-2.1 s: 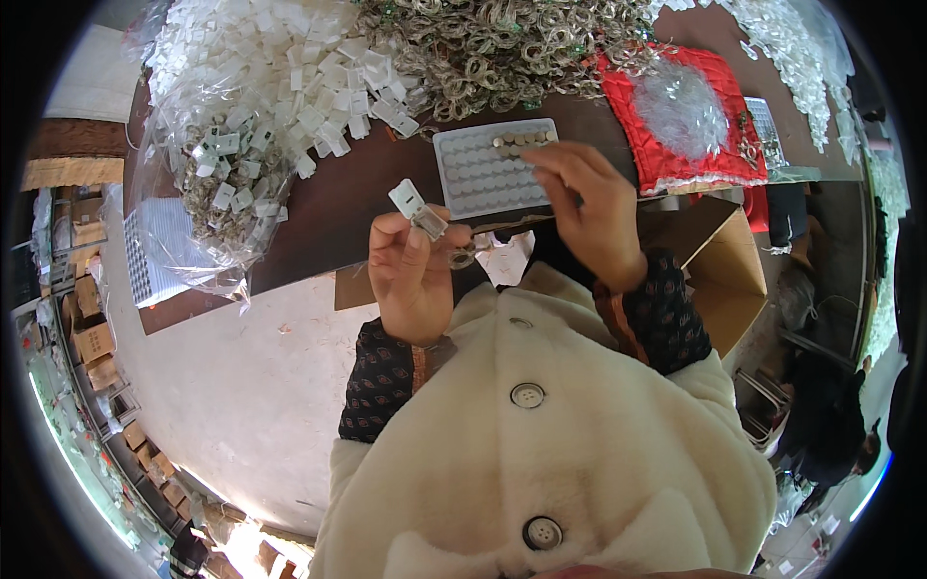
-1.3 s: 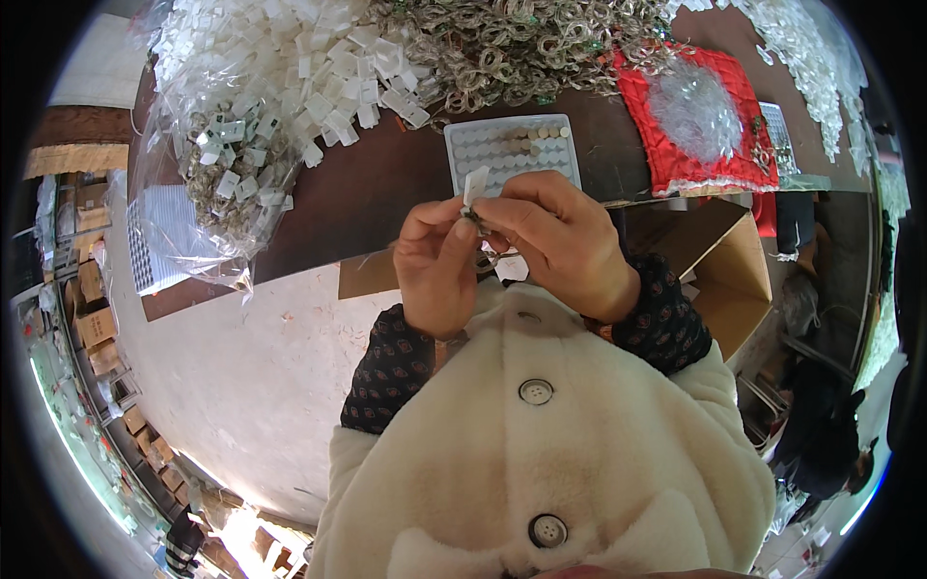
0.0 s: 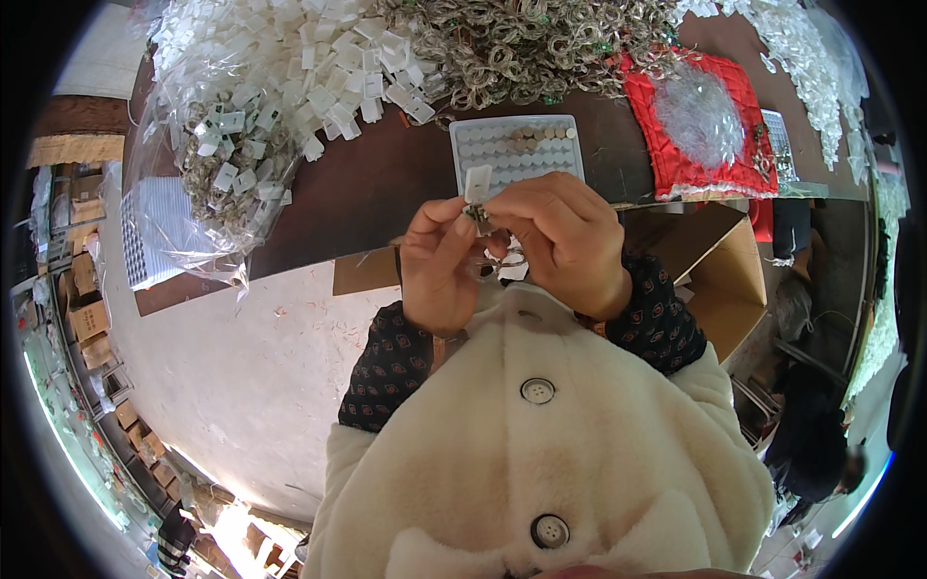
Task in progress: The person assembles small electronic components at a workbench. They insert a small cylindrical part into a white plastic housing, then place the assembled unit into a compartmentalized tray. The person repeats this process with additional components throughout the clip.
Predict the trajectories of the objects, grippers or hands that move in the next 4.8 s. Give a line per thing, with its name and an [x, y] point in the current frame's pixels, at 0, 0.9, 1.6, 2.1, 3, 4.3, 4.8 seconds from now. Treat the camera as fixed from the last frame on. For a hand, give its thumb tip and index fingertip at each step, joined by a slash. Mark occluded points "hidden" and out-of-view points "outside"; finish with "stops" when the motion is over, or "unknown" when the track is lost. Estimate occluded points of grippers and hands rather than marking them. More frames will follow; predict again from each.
white plastic battery case with string light: [477, 200] [486, 229] [501, 229] [531, 225] [533, 237] [529, 243] [497, 242]
left hand: [458, 223]/[461, 202] [460, 231]/[476, 217] [469, 225]/[495, 200] [510, 221]/[523, 220] [513, 232]/[520, 222] [508, 241]/[511, 224] [481, 226]/[503, 211]
right hand: [505, 210]/[501, 202] [500, 215]/[494, 196] [515, 235]/[515, 229] [663, 178]/[667, 161] [691, 175]/[695, 166] [549, 233]/[547, 230] [609, 99]/[615, 86]

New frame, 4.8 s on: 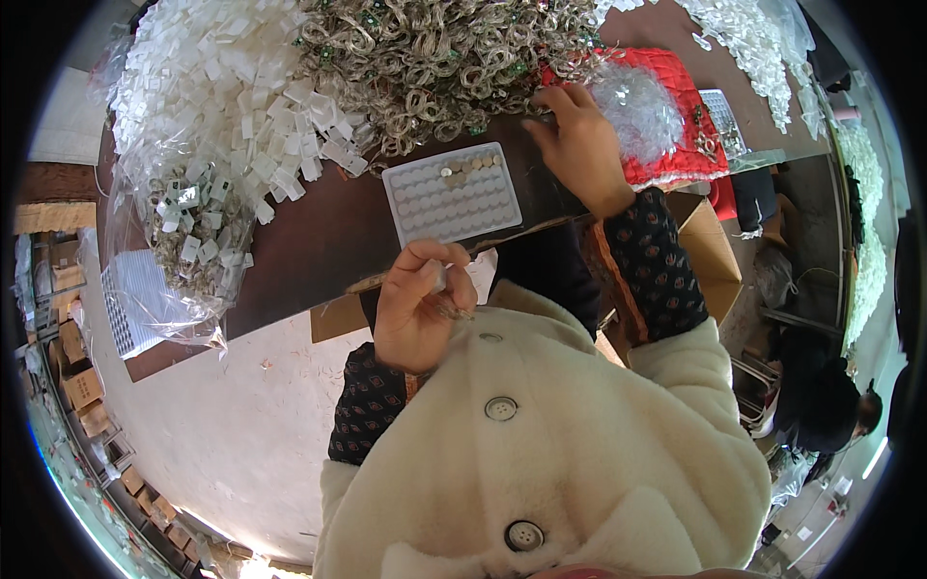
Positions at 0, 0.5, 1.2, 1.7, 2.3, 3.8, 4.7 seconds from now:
white plastic battery case with string light: [439, 278] [449, 306] [460, 320] [449, 326] hidden hidden hidden
coiled silver wire string light: hidden [545, 142] [506, 259] [483, 252] [452, 243] [490, 278] [474, 271]
left hand: [421, 265]/[440, 248] [436, 263]/[454, 258] [444, 266]/[443, 250] [427, 253]/[437, 244] [325, 182]/[323, 170] [415, 281]/[387, 269] [400, 285]/[378, 276]
right hand: [535, 116]/[539, 102] [568, 143]/[567, 142] [492, 260]/[481, 225] [457, 262]/[445, 245] [472, 252]/[472, 239] [447, 290]/[434, 266] [438, 283]/[448, 261]

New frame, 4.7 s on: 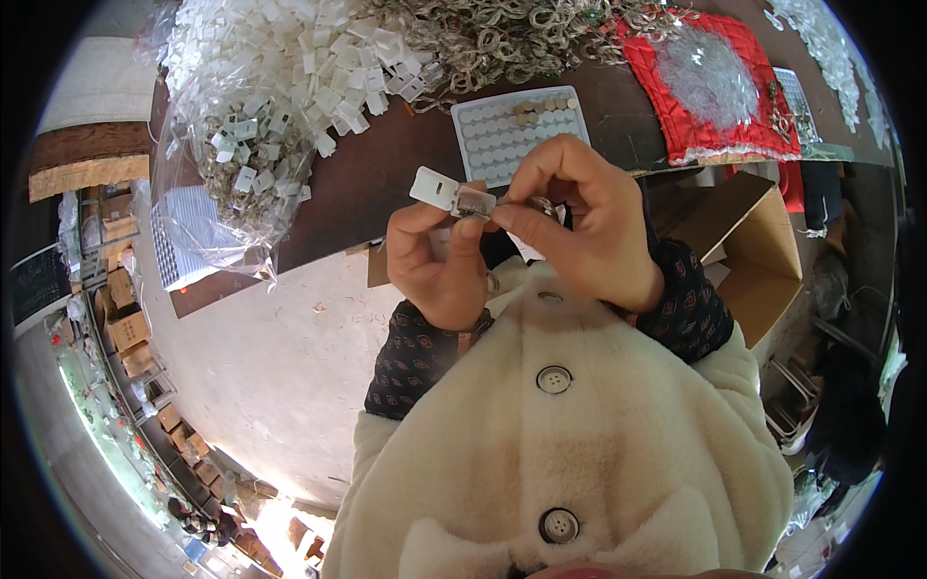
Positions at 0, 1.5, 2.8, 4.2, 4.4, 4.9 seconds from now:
coiled silver wire string light: [543, 208] [497, 231] [493, 232] [489, 280] [495, 283] [514, 277]
white plastic battery case: [452, 195] [471, 169] [472, 166] [487, 207] [493, 211] [519, 204]
left hand: [463, 218]/[441, 207] [456, 186]/[466, 177] [452, 180]/[464, 168] [459, 201]/[490, 179] [449, 202]/[491, 190] [490, 194]/[525, 204]
right hand: [504, 217]/[517, 194] [535, 126]/[532, 114] [533, 114]/[522, 99] [506, 216]/[488, 204] [504, 211]/[491, 203] [696, 129]/[702, 116]

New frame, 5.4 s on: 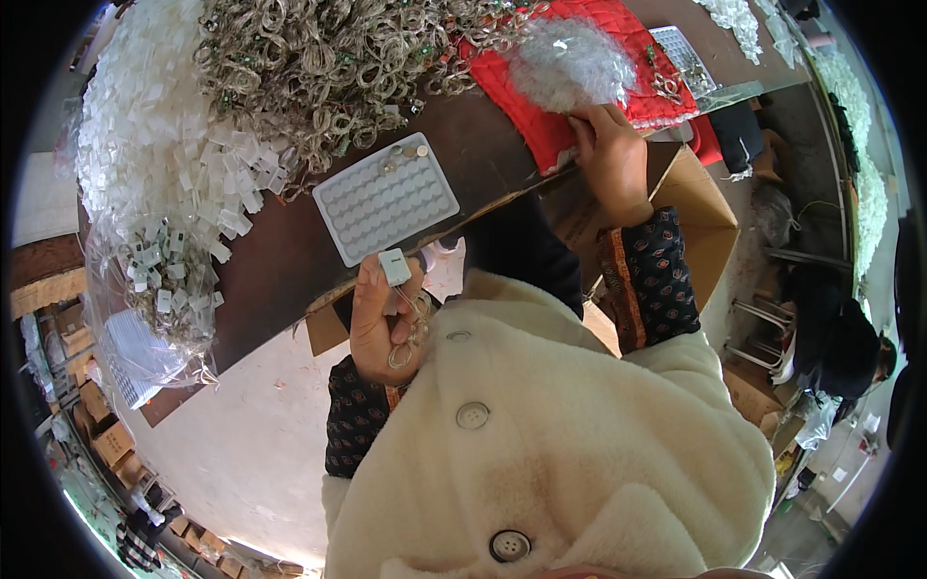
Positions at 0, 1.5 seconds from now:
white plastic battery case: [394, 266] [394, 285]
left hand: [361, 261]/[397, 259] [383, 285]/[382, 274]
right hand: [576, 117]/[580, 112] [409, 273]/[407, 269]

